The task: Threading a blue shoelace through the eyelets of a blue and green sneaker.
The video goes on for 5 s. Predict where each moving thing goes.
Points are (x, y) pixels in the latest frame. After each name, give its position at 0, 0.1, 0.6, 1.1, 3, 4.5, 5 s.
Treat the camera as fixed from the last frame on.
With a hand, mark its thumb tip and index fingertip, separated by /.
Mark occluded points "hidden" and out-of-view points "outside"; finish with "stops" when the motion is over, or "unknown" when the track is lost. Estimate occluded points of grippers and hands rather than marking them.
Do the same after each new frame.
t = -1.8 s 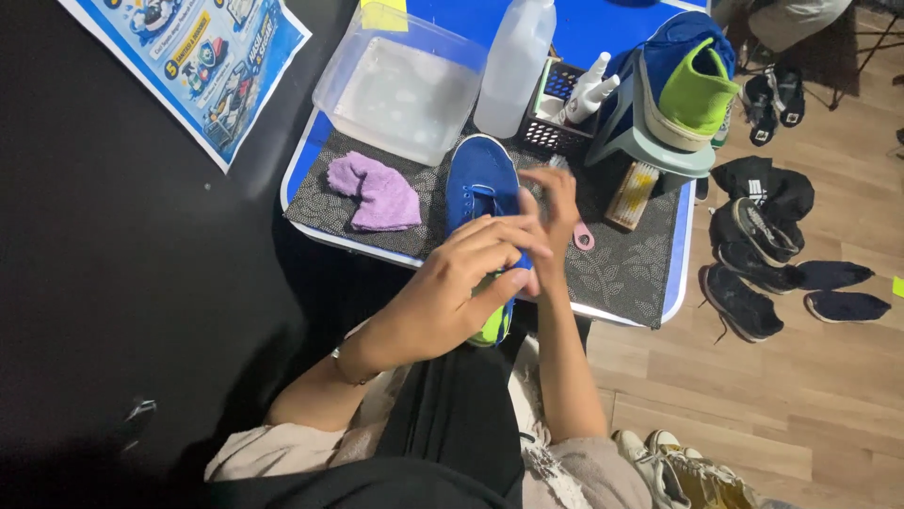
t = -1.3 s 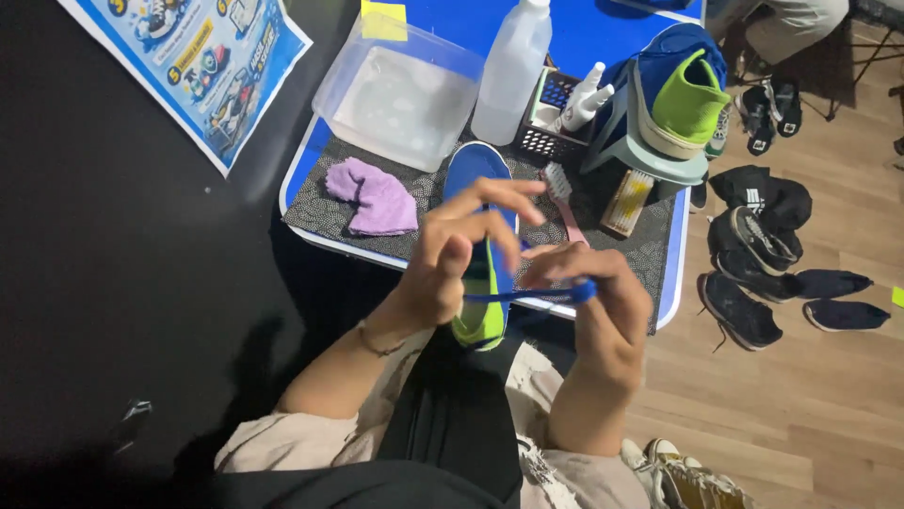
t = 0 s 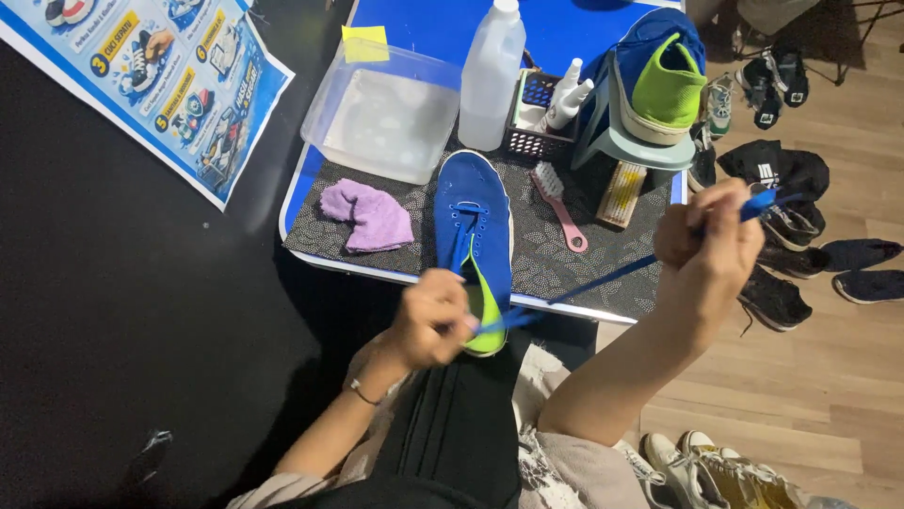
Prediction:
blue shoelace: (565, 297) (582, 319) (560, 333) (548, 367) (498, 232) (440, 244) (493, 227)
left hand: (474, 318)/(457, 328) (522, 362)/(503, 356) (528, 356)/(529, 350) (463, 328)/(465, 326) (240, 259)/(260, 230) (356, 187)/(352, 165) (406, 205)/(407, 189)
right hand: (733, 194)/(698, 226) (680, 197)/(639, 239) (685, 290)/(640, 313) (829, 489)/(737, 486) (891, 304)/(862, 283) (464, 282)/(467, 278) (541, 238)/(528, 237)

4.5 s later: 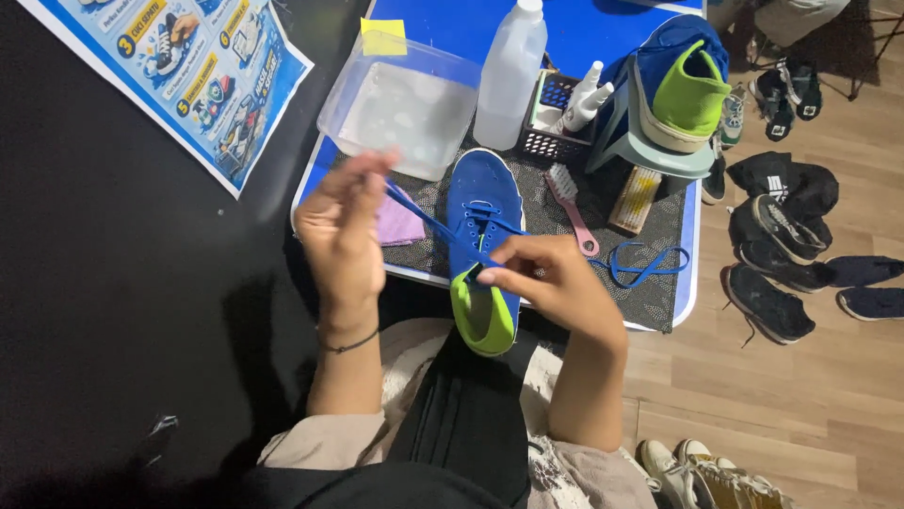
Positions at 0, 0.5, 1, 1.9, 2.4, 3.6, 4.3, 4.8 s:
blue shoelace: (459, 240) (510, 226) (494, 234) (474, 220) (473, 211) stops
left hand: (379, 179)/(376, 156) (423, 200)/(424, 184) (490, 255)/(497, 227) (465, 234)/(467, 234) (453, 214)/(457, 219) (458, 203)/(451, 209) (468, 208)/(471, 194) (466, 206)/(471, 194)
right hand: (480, 279)/(483, 275) (558, 239)/(544, 237) (500, 252)/(506, 234) (487, 228)/(480, 221) (476, 227)/(472, 223) (484, 222)/(477, 213) (479, 224)/(473, 212) (471, 221)/(472, 217)

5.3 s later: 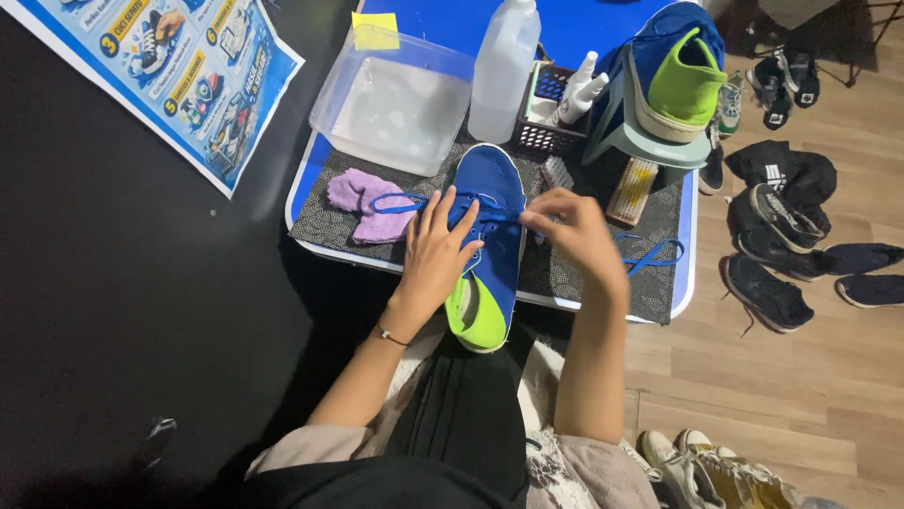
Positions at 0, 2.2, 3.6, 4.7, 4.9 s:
blue shoelace: (497, 215) (538, 241) (579, 256) (495, 218) (495, 219)
left hand: (481, 242)/(478, 204) (471, 245)/(475, 218) (493, 234)/(480, 218) (487, 222)/(491, 215) (488, 221)/(492, 214)
right hand: (522, 213)/(520, 214) outside (830, 278)/(839, 273) (516, 219)/(508, 217) (522, 215)/(513, 215)

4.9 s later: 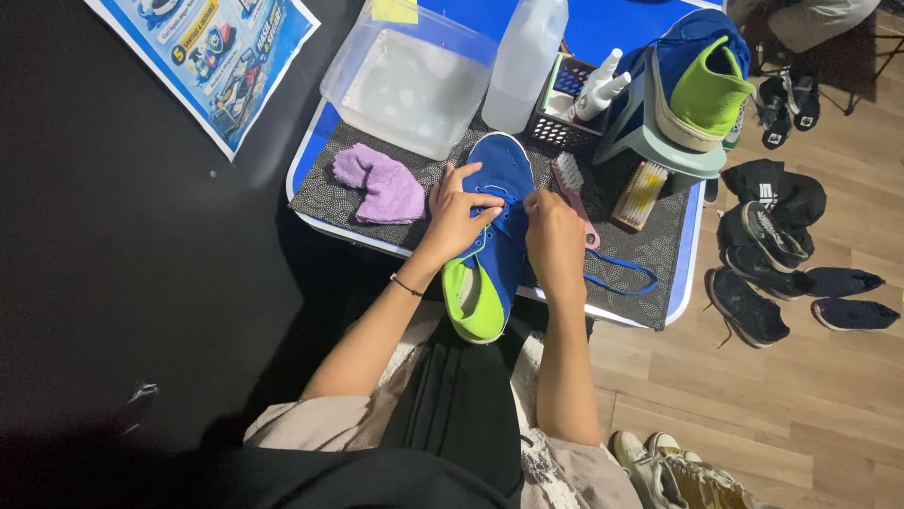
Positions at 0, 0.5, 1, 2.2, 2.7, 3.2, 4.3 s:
blue and green sneaker: (492, 240) (491, 242) (490, 244) (489, 239) (495, 240) (495, 240) (550, 97)
blue shoelace: (508, 209) (499, 208) (502, 207) (431, 289) (498, 206) (495, 206) (536, 115)
left hand: (499, 211)/(504, 204) (499, 212)/(506, 204) (496, 216)/(500, 216) (344, 420)/(296, 435) (482, 248)/(474, 216) (475, 228)/(462, 190) (494, 141)/(504, 74)
right hand: (536, 208)/(527, 207) (518, 205)/(515, 209) (499, 209)/(514, 209) (508, 217)/(526, 211) (513, 216)/(519, 215) (507, 222)/(522, 224) (566, 150)/(558, 157)

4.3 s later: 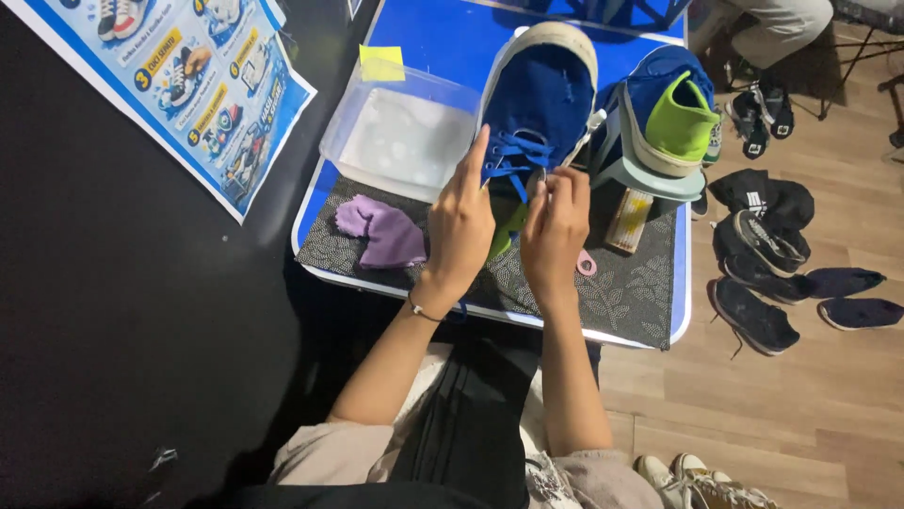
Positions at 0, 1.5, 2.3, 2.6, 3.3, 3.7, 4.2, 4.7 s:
blue and green sneaker: (528, 141) (529, 155) (518, 160) (515, 160) (519, 164) (541, 159) (547, 166) (536, 205)
blue shoelace: (517, 158) (521, 169) (502, 175) (500, 173) (505, 179) (523, 190) (507, 208) (476, 200)
left hand: (482, 183)/(484, 126) (505, 211)/(513, 181) (519, 194)/(507, 202) (516, 194)/(501, 198) (488, 184)/(491, 186) (500, 205)/(495, 202) (448, 225)/(452, 212) (408, 196)/(413, 184)
right hand: (548, 186)/(541, 192) (541, 211)/(549, 175) (517, 222)/(520, 209) (511, 220)/(509, 214) (527, 219)/(530, 207) (547, 215)/(551, 202) (559, 219)/(559, 208) (589, 229)/(587, 219)

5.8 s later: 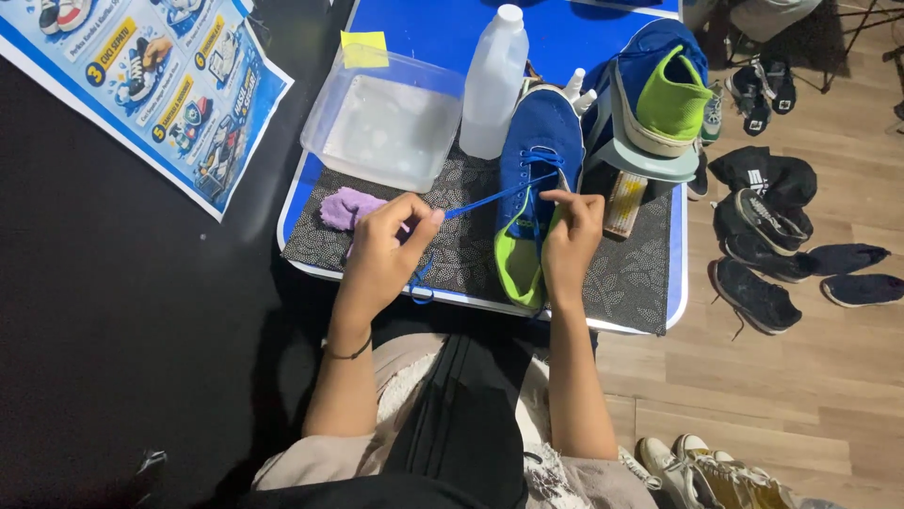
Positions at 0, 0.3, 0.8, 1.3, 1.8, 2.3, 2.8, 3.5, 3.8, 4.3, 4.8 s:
blue shoelace: (487, 201) (506, 231) (542, 257) (531, 252) (494, 240) (484, 273) (506, 294) (513, 258) (504, 192) (527, 167) (530, 167)
left hand: (444, 212)/(430, 240) (451, 281)/(466, 283) (516, 348)/(519, 301) (529, 259)/(554, 263) (430, 140)/(448, 134) (459, 221)/(439, 200) (513, 305)/(506, 310) (503, 263)/(506, 253) (503, 197)/(508, 192) (503, 171)/(510, 167) (502, 169)/(508, 167)
right hand: (569, 216)/(543, 197) (550, 208)/(536, 196) (538, 225)/(540, 224) (507, 296)/(498, 283) (552, 351)/(528, 347) (571, 334)/(557, 326) (524, 310)/(522, 294) (541, 264)/(544, 241) (538, 202)/(531, 202) (527, 202)/(526, 193) (525, 198)/(525, 188)

